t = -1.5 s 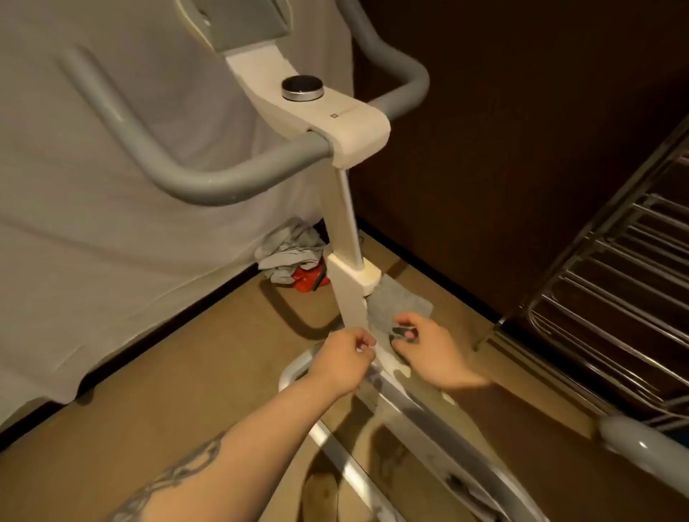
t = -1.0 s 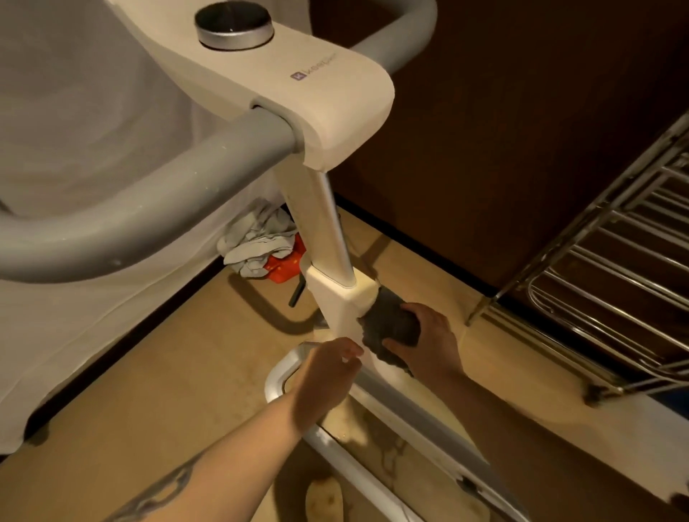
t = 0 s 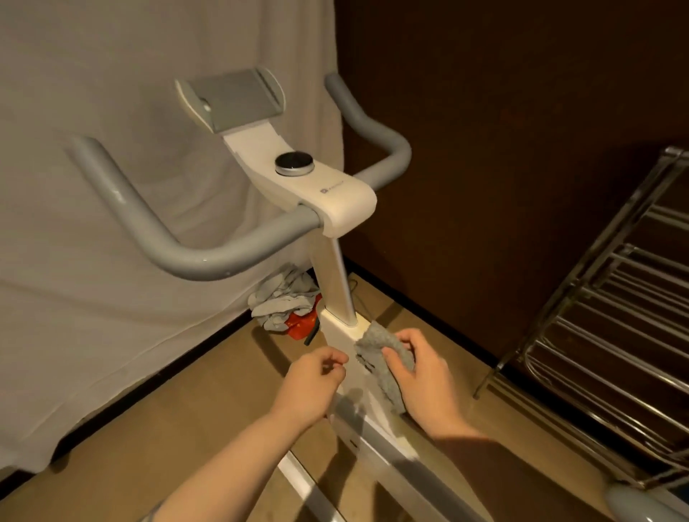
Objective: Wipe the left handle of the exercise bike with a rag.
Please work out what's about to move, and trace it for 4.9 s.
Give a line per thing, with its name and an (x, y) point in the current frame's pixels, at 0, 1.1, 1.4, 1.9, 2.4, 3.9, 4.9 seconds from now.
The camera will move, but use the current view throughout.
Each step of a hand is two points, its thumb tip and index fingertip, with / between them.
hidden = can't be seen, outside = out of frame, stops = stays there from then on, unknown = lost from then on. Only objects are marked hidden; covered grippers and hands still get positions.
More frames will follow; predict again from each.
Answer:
gray rag: (383, 361) (316, 250) (287, 237) (301, 241) (295, 222) (239, 267) (287, 240)
left hand: (340, 366)/(351, 357) (270, 270)/(288, 257) (242, 241)/(257, 225) (245, 249)/(254, 235) (246, 234)/(250, 229) (184, 292)/(192, 265) (184, 278)/(187, 252)
right hand: (384, 349)/(387, 345) (322, 232)/(331, 220) (281, 219)/(293, 199) (297, 226)/(295, 211) (282, 201)/(279, 190) (235, 264)/(225, 235) (286, 228)/(277, 202)

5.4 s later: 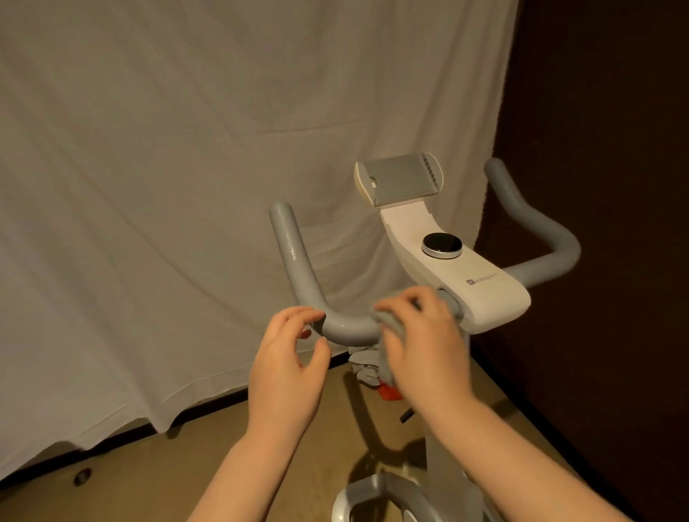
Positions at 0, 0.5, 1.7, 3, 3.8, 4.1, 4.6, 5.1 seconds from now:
gray rag: (389, 337) (388, 338) (355, 337) (414, 333) (410, 303) (397, 305) (358, 321) (386, 308)
left hand: (324, 337)/(328, 312) (320, 335)/(329, 313) (324, 338)/(339, 318) (385, 325)/(395, 314) (369, 323)/(369, 319) (355, 329)/(350, 312) (332, 339)/(331, 315) (330, 332)/(339, 315)
right hand: (383, 320)/(375, 300) (373, 333)/(354, 323) (360, 344)/(344, 310) (414, 326)/(423, 299) (401, 294)/(389, 293) (379, 295)/(370, 295) (332, 302)/(325, 301) (377, 311)/(368, 283)

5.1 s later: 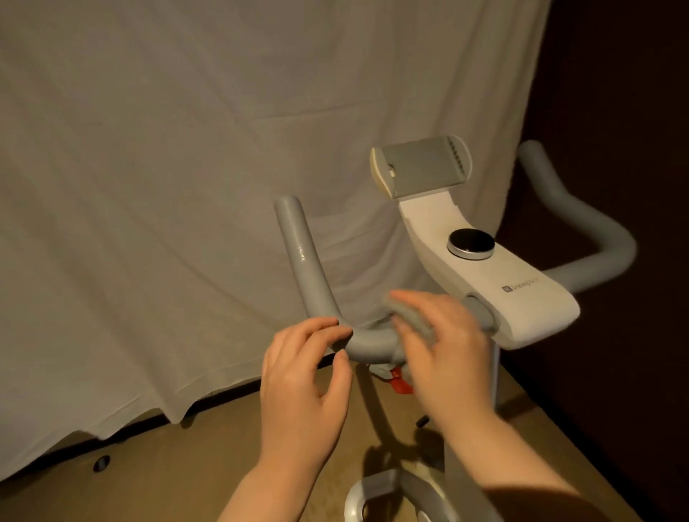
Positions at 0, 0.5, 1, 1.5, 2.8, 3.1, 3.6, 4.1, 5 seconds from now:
gray rag: (409, 321) (461, 340) (424, 352) (425, 354) (428, 347) (426, 347) (436, 344) (449, 342) (420, 315)
left hand: (344, 350)/(354, 330) (374, 347)/(383, 338) (374, 345)/(387, 341) (374, 344)/(387, 340) (373, 345)/(386, 341) (373, 344)/(385, 341) (373, 346)/(384, 340) (374, 344)/(385, 340) (364, 347)/(363, 332)
right hand: (399, 324)/(388, 292) (453, 328)/(476, 319) (464, 347)/(478, 343) (457, 342)/(469, 342) (481, 338)/(470, 336) (464, 337)/(454, 341) (475, 329)/(454, 332) (476, 333)/(480, 333) (416, 306)/(408, 298)

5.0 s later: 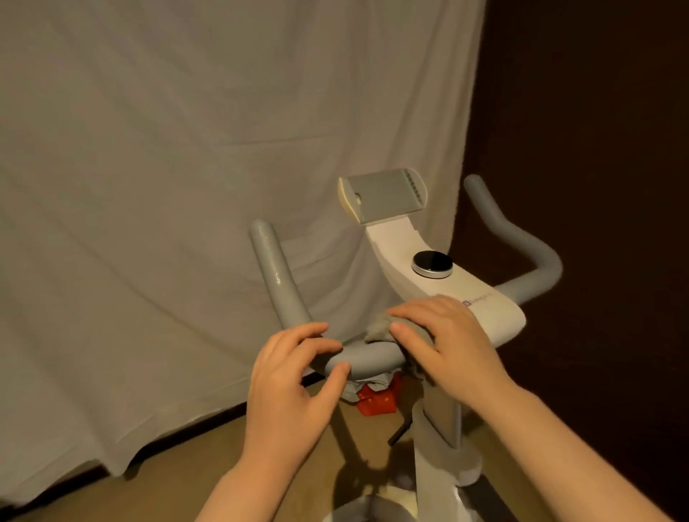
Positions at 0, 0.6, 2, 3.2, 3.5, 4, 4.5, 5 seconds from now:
gray rag: (394, 330) (361, 365) (327, 340) (393, 319) (399, 335) (393, 371) (416, 359) (423, 357)
left hand: (347, 364)/(344, 350) (308, 373)/(313, 338) (289, 368)/(306, 342) (332, 351)/(349, 351) (331, 352)/(349, 350) (333, 356)/(349, 354) (334, 353)/(349, 354) (355, 349)/(368, 351)
right hand: (391, 322)/(381, 316) (365, 367)/(340, 349) (331, 342)/(323, 325) (400, 318)/(398, 301) (390, 332)/(412, 309) (428, 359)/(426, 350) (440, 337)/(433, 343) (455, 338)/(441, 344)

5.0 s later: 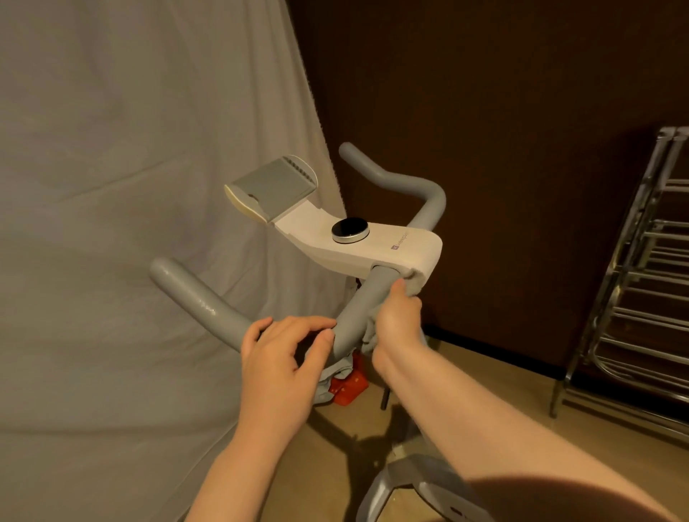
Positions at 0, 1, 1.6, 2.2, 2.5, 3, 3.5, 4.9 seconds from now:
gray rag: (382, 312) (339, 321) (322, 343) (337, 334) (309, 347) (287, 337) (255, 346) (250, 342)
left hand: (329, 329)/(339, 326) (299, 355)/(292, 335) (301, 379)/(275, 351) (314, 379)/(301, 339) (275, 373)/(257, 334) (233, 367)/(236, 333) (235, 368)/(234, 334) (240, 364)/(236, 333)
right hand: (400, 281)/(390, 294) (345, 320)/(315, 308) (339, 342)/(301, 336) (340, 327)/(310, 329) (289, 331)/(275, 331) (266, 328)/(256, 314) (240, 339)/(221, 300) (242, 334)/(220, 313)

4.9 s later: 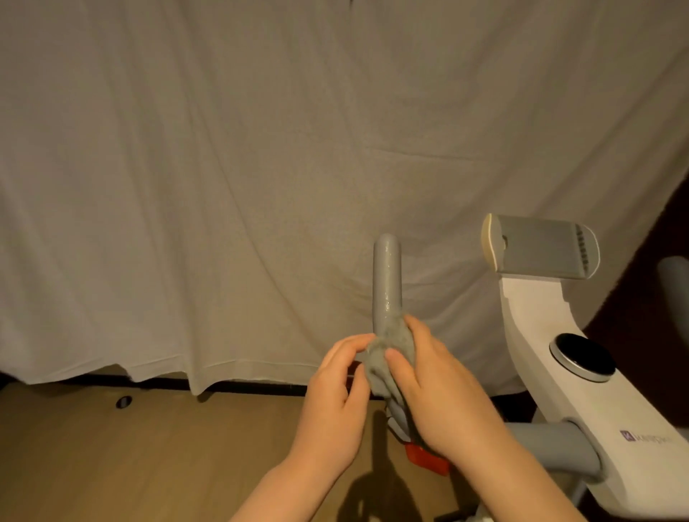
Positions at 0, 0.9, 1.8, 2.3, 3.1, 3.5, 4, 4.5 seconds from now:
gray rag: (389, 355) (378, 345) (378, 274) (371, 295) (380, 255) (392, 250) (391, 282) (387, 276)
left hand: (368, 361)/(386, 338) (359, 340)/(377, 311) (370, 306)/(368, 257) (369, 306)/(371, 265) (371, 299)/(369, 250) (378, 296)/(376, 248) (369, 305)/(374, 263) (372, 315)/(377, 276)
right hand: (388, 345)/(390, 311) (373, 345)/(382, 305) (383, 276)/(396, 230) (381, 306)/(369, 264) (392, 252)/(393, 213) (397, 251)/(397, 230) (392, 263)/(391, 273) (384, 254)/(394, 263)

